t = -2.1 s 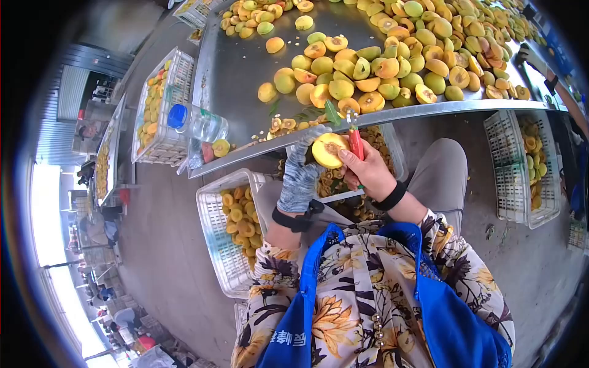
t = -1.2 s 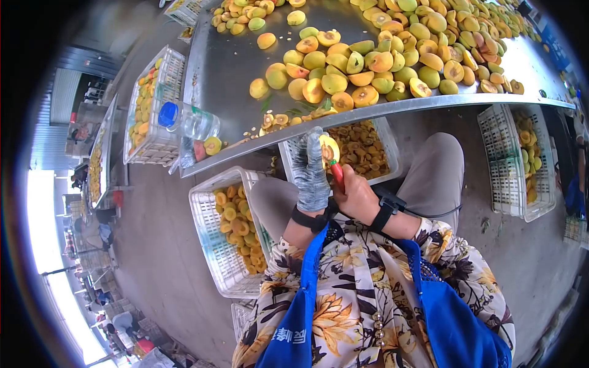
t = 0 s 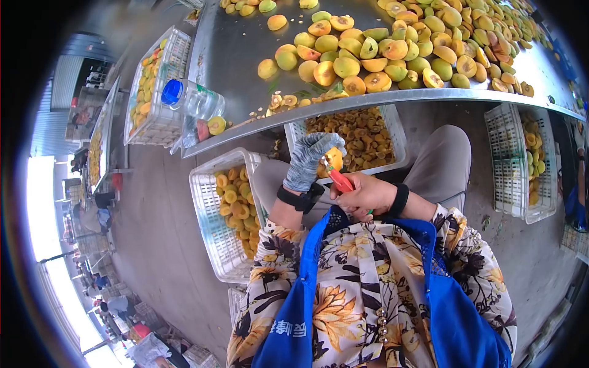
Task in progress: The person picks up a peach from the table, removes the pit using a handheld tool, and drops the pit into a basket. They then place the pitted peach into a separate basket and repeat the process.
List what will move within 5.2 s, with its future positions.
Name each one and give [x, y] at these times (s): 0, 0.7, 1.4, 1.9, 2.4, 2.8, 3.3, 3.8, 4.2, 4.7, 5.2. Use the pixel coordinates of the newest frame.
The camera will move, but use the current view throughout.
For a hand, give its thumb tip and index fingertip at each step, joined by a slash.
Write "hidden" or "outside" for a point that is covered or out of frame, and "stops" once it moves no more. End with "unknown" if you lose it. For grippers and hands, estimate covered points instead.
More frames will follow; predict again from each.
red-handled pitting tool: [339, 179] [356, 156] [381, 136] [346, 143] [348, 166] [344, 170] [359, 155] [373, 162] [359, 134] [354, 133] [357, 126]
orange-yellow peach half: [325, 73] [325, 73] [321, 78] [321, 143] [336, 146] [339, 149] hidden hidden hidden hidden hidden
blushed yellow peach half: [308, 71] [308, 71] [308, 71] [308, 71] [308, 71] [308, 71] [308, 71] [307, 53] [303, 104] [340, 153] [338, 135]
left hand: [330, 141]/[335, 138] [228, 165]/[228, 165] [324, 77]/[312, 71] [304, 123]/[314, 117] [330, 131]/[331, 123] [326, 129]/[334, 130] [237, 164]/[229, 163] [319, 73]/[308, 56] [281, 76]/[315, 93] [329, 117]/[351, 135] [335, 150]/[322, 123]
right hand: [341, 203]/[337, 198] [354, 170]/[363, 163] [368, 149]/[378, 132] [336, 154]/[349, 133] [352, 177]/[356, 165] [340, 192]/[337, 187] [352, 174]/[357, 171] [368, 177]/[375, 170] [356, 149]/[362, 136] [344, 154]/[348, 126] [345, 141]/[357, 134]

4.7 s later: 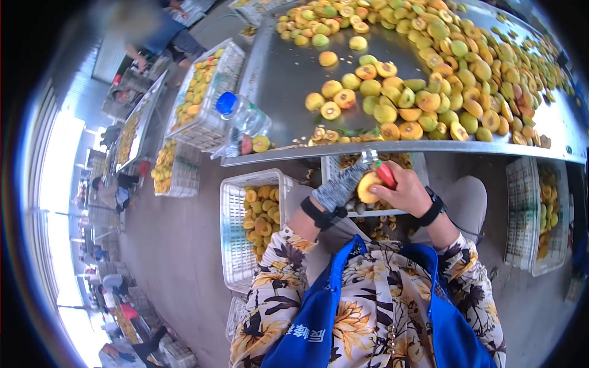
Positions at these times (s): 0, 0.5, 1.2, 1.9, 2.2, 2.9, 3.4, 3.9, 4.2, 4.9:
red-handled pitting tool: [384, 173] [386, 167] [386, 171] [379, 172] [381, 170] [370, 188] [367, 204] [366, 204] [364, 204] [357, 206]
blushed yellow peach half: [369, 188] [367, 173] [367, 179] [364, 181] [368, 186] [358, 173] [364, 184] [359, 186] [364, 182] [352, 184]
left hand: [365, 156]/[380, 174] [363, 186]/[357, 159] [358, 172]/[365, 164] [356, 165]/[369, 161] [363, 178]/[368, 170] [343, 162]/[354, 156] [364, 168]/[369, 165] [356, 158]/[365, 171] [355, 156]/[366, 165] [340, 157]/[358, 169]
right hand: [373, 189]/[379, 166] [375, 178]/[385, 174] [376, 182]/[384, 180] [372, 180]/[378, 173] [373, 181]/[377, 177] [362, 200]/[375, 196] [369, 214]/[372, 206] [362, 216]/[365, 211] [358, 225]/[356, 219] [349, 219]/[348, 214]

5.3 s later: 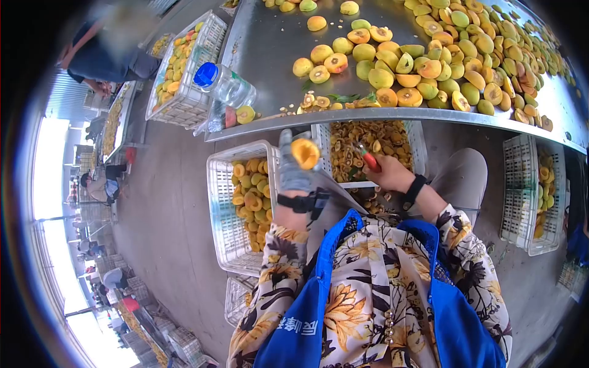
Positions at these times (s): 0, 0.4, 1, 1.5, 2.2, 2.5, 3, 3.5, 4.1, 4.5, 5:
red-handled pitting tool: [369, 159] [378, 159] [415, 133] [382, 138] [371, 169] [369, 172] [365, 176] [362, 176] [371, 160] [391, 173] [378, 135]
small yellow peach half: [319, 75] [319, 75] [349, 91] [366, 141] [366, 147] [361, 154] [358, 156] [354, 154] hidden hidden hidden
yellow peach half: [303, 67] [303, 67] [303, 67] [303, 67] [303, 67] [303, 67] [303, 67] [303, 67] [303, 67] [308, 69] [334, 125]
left hand: [285, 134]/[304, 137] [266, 117]/[263, 109] [350, 105]/[355, 72] [360, 127]/[364, 118] [350, 125]/[364, 128] [360, 126]/[369, 133] [352, 127]/[361, 135] [347, 124]/[360, 141] [249, 113]/[247, 106] [312, 75]/[306, 62] [310, 102]/[341, 111]
right hand: [368, 173]/[373, 170] [376, 170]/[385, 166] [404, 140]/[406, 132] [367, 144]/[368, 143] [369, 178]/[375, 173] [371, 186]/[372, 176] [362, 189]/[364, 183] [358, 198]/[350, 193] [370, 171]/[378, 168] [385, 183]/[393, 176] [368, 147]/[376, 131]

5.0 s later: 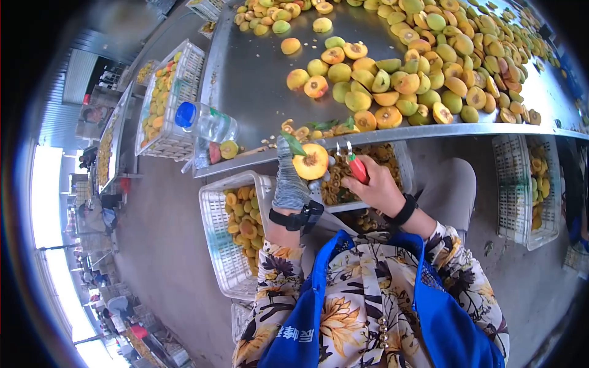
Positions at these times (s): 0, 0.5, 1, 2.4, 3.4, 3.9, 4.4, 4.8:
red-handled pitting tool: [356, 167] [371, 174] [358, 194] [357, 191] [372, 163] [363, 191] [360, 204] [361, 192]
yellow peach half: [311, 161] [350, 179] [348, 181] hidden hidden hidden hidden hidden
red-tinged peach half: [316, 87] [316, 87] [316, 87] [316, 87] [348, 170] [349, 171] [346, 186] [350, 170]
left hand: [284, 142]/[317, 147] [329, 164]/[352, 160] [330, 165]/[339, 154] [259, 138]/[248, 129] [335, 156]/[357, 160] [348, 172]/[341, 152] [351, 175]/[357, 170] [336, 162]/[342, 152]
right hand: [346, 181]/[353, 162] [353, 182]/[354, 180] [350, 205]/[362, 197] [350, 206]/[354, 200] [357, 173]/[358, 173] [353, 204]/[365, 189] [362, 212]/[366, 203] [357, 204]/[364, 193]

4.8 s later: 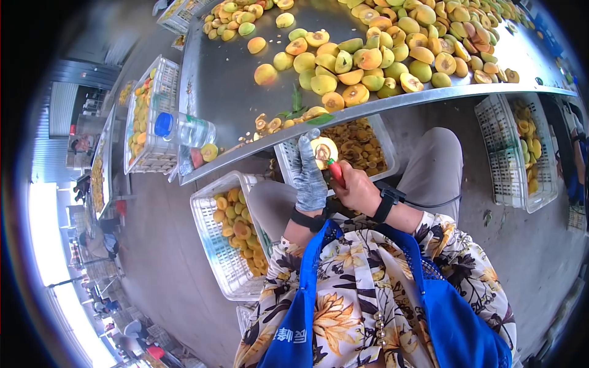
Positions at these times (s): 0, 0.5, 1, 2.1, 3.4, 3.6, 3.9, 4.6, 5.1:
red-handled pitting tool: [335, 170] [335, 179] [347, 167] [334, 187] [340, 189] [337, 190] [338, 195] [331, 193] [329, 203]
red-tinged peach half: [323, 152] [317, 166] [320, 156] [317, 176] [327, 174] [323, 175] [329, 173] [322, 172] [330, 173]
left hand: [304, 143]/[310, 134] [304, 142]/[319, 143] [298, 143]/[310, 136] [307, 150]/[319, 152] [320, 150]/[328, 151] [313, 155]/[323, 152] [321, 155]/[326, 153] [315, 147]/[328, 157] [328, 143]/[344, 161]
right hand: [334, 183]/[338, 171] [336, 190]/[335, 179] [339, 179]/[347, 165] [337, 205]/[332, 198] [337, 205]/[335, 196] [335, 205]/[332, 200] [337, 219]/[332, 211] [332, 218]/[324, 211] [331, 230]/[323, 222]

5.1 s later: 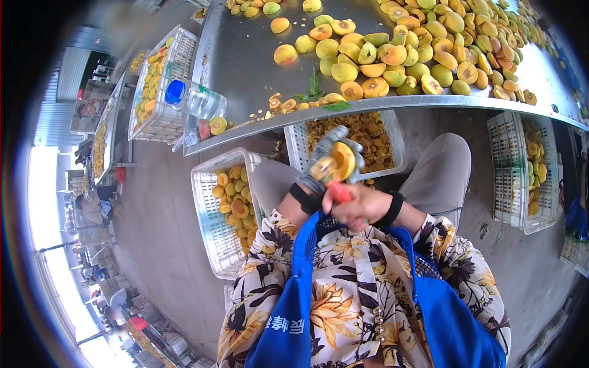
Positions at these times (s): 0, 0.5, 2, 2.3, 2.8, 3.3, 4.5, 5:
red-handled pitting tool: [338, 190] [363, 149] [344, 154] [347, 163] [338, 177] [348, 154] [383, 132] [357, 132]
red-tinged peach half: [342, 161] [293, 152] hidden hidden hidden hidden hidden hidden
yellow peach half: [332, 98] [332, 98] [326, 134] [335, 142] [327, 153] [304, 142] hidden hidden
orange peach half: [351, 90] [351, 90] [351, 90] [351, 90] [351, 90] [351, 90] [349, 90] [331, 130]
left hand: [344, 130]/[358, 151] [272, 134]/[288, 136] [306, 118]/[321, 114] [318, 125]/[331, 121] [323, 129]/[331, 134] [281, 120]/[304, 125] [361, 92]/[349, 78] [310, 115]/[324, 114]
right hand: [336, 218]/[329, 209] [353, 161]/[362, 159] [338, 163]/[349, 152] [345, 175]/[352, 161] [333, 190]/[331, 180] [348, 175]/[336, 171] [365, 144]/[385, 118] [343, 142]/[358, 130]

